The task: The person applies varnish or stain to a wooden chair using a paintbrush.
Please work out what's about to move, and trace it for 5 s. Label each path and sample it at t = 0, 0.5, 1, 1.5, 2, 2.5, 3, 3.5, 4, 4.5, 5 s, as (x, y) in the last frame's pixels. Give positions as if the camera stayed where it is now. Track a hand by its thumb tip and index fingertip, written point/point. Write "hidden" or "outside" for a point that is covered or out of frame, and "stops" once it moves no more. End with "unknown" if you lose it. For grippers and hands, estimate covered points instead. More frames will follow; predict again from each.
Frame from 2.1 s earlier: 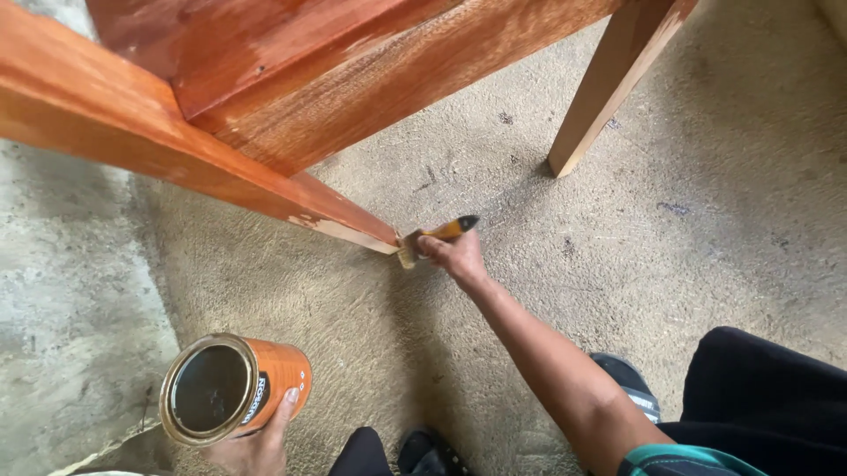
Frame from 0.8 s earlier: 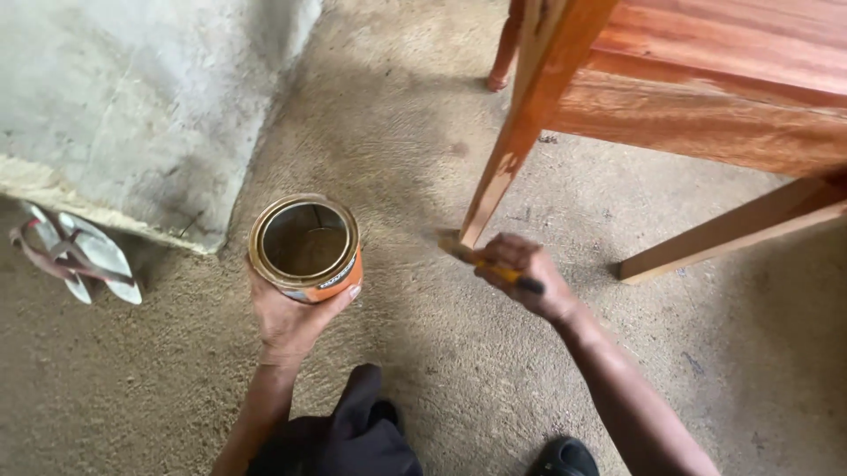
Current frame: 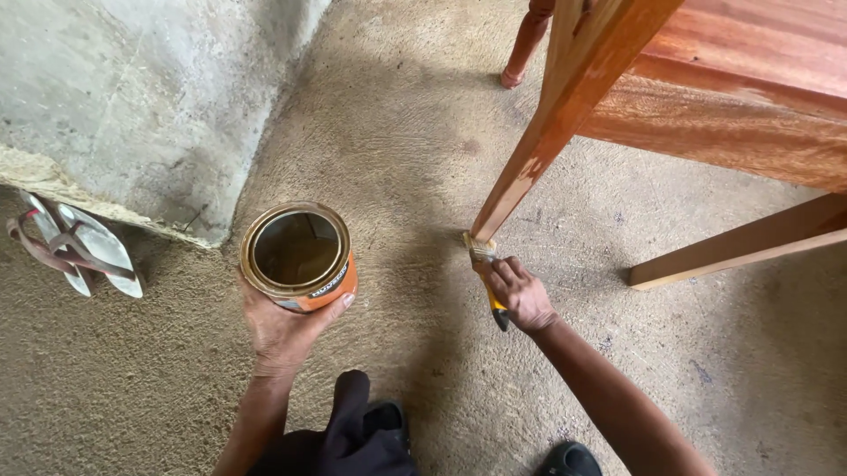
orange varnish can: (298, 258) (311, 255) (316, 254) (321, 248) (325, 246) (326, 246) (313, 248) (291, 249) (270, 251) (244, 260) (235, 263)
yellow-handled paintbrush: (488, 282) (510, 263) (572, 225) (524, 263) (489, 294) (485, 284) (529, 234) (630, 196) (492, 259) (455, 199) (452, 210)
left hand: (349, 297)/(269, 243) (358, 297)/(281, 244) (362, 296)/(284, 245) (368, 289)/(296, 237) (372, 285)/(307, 232) (371, 286)/(300, 234) (361, 292)/(285, 240) (342, 289)/(268, 242) (319, 285)/(236, 247) (291, 289)/(215, 257) (173, 271)/(245, 263)
right hand: (498, 286)/(484, 263) (501, 251)/(489, 238) (557, 219)/(560, 197) (522, 259)/(519, 247) (497, 298)/(484, 277) (492, 286)/(483, 261) (517, 221)/(507, 206) (625, 173)/(642, 165) (488, 246)/(473, 224) (442, 205)/(460, 199) (442, 216)/(458, 208)

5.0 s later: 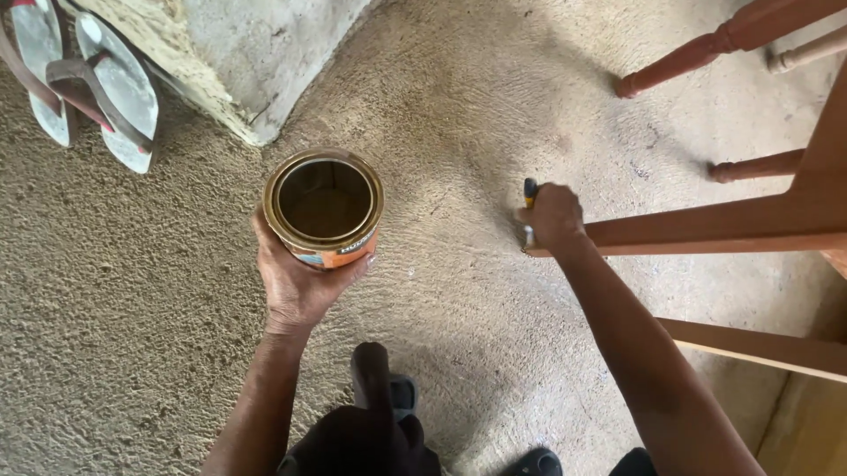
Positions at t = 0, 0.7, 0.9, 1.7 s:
orange varnish can: (324, 208) (342, 210) (349, 219) (323, 203)
yellow-handled paintbrush: (529, 212) (566, 204) (600, 196) (535, 203)
left hand: (269, 205)/(316, 200) (385, 263)/(306, 194) (345, 238)/(330, 202) (369, 251)/(282, 191)
right hand: (517, 214)/(535, 212) (564, 207)/(574, 197) (595, 202)/(609, 189) (517, 209)/(535, 209)

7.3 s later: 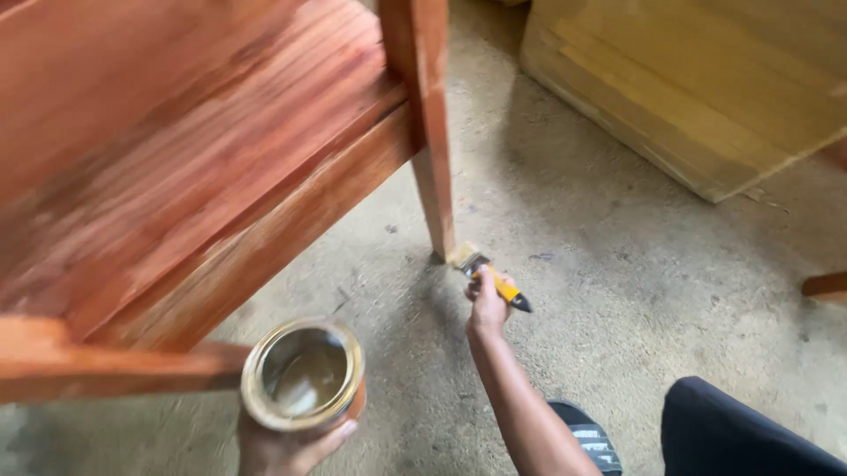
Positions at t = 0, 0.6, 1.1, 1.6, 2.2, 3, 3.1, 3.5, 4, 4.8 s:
orange varnish can: (304, 378) (354, 376) (367, 377) (377, 368) (332, 358) (303, 377) (303, 377) (298, 382) (304, 387) (305, 390)
yellow-handled paintbrush: (488, 276) (428, 359) (395, 360) (389, 400) (483, 294) (497, 255) (494, 256) (489, 285) (480, 278) (500, 285)
left hand: (353, 423)/(307, 357) (381, 420)/(304, 348) (390, 418)/(316, 347) (399, 410)/(320, 342) (377, 388)/(287, 345) (353, 413)/(294, 341) (352, 412)/(288, 342) (347, 424)/(289, 348) (352, 426)/(298, 354) (358, 428)/(308, 356)
right hand: (481, 267)/(484, 273) (395, 370)/(399, 350) (377, 374)/(371, 351) (402, 402)/(401, 400) (481, 294)/(478, 293) (491, 252)/(493, 252) (493, 255)/(493, 254) (482, 275)/(487, 279) (480, 270)/(483, 269) (496, 278)/(500, 280)

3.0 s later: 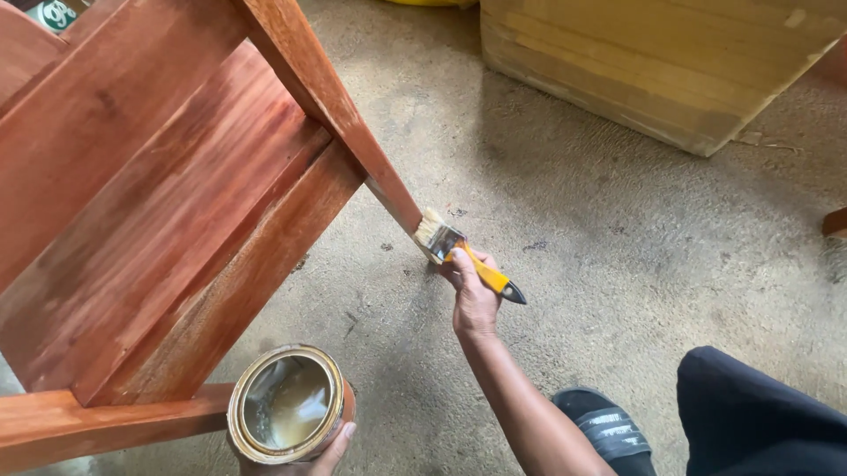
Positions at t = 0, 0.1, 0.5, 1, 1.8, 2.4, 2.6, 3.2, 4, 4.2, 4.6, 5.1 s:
orange varnish can: (291, 405) (292, 404) (288, 410) (291, 413) (292, 416) (296, 419) (299, 420) (298, 420) (302, 417) (297, 425) (287, 430) (281, 432)
yellow-handled paintbrush: (466, 257) (465, 258) (478, 284) (466, 279) (488, 282) (477, 286) (479, 278) (482, 283) (420, 298) (412, 297) (411, 288) (385, 257)
left hand: (343, 430)/(278, 373) (342, 430)/(275, 374) (340, 442)/(275, 380) (342, 443)/(282, 385) (346, 444)/(291, 385) (346, 449)/(295, 391) (350, 450)/(294, 389) (349, 449)/(292, 391) (355, 455)/(282, 404) (351, 466)/(278, 410) (341, 468)/(278, 407) (337, 467)/(248, 413)
right hand: (459, 254)/(462, 254) (462, 257)/(464, 255) (468, 276)/(475, 279) (463, 272)/(468, 270) (482, 277)/(488, 277) (471, 279)/(478, 280) (473, 275)/(479, 274) (473, 278)/(480, 279) (424, 302)/(420, 289) (418, 301)/(409, 286) (412, 287)/(412, 280) (390, 257)/(384, 240)

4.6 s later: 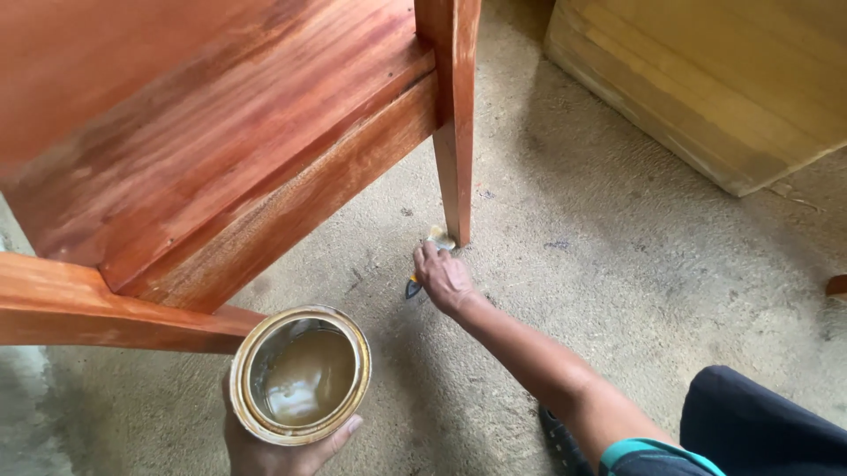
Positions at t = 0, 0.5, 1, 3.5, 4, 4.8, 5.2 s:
orange varnish can: (300, 376) (300, 376) (299, 370) hidden hidden outside outside
yellow-handled paintbrush: (427, 262) (422, 222) (430, 222) (500, 241) (521, 135) (371, 220) (391, 198)
left hand: (351, 425)/(294, 350) (351, 424)/(268, 350) (351, 422)/(262, 349) unknown
right hand: (430, 260)/(430, 253) (426, 223)/(424, 204) (437, 219)/(429, 182) (495, 234)/(501, 233) (516, 124)/(522, 124) (353, 218)/(342, 196) (363, 176)/(366, 158)

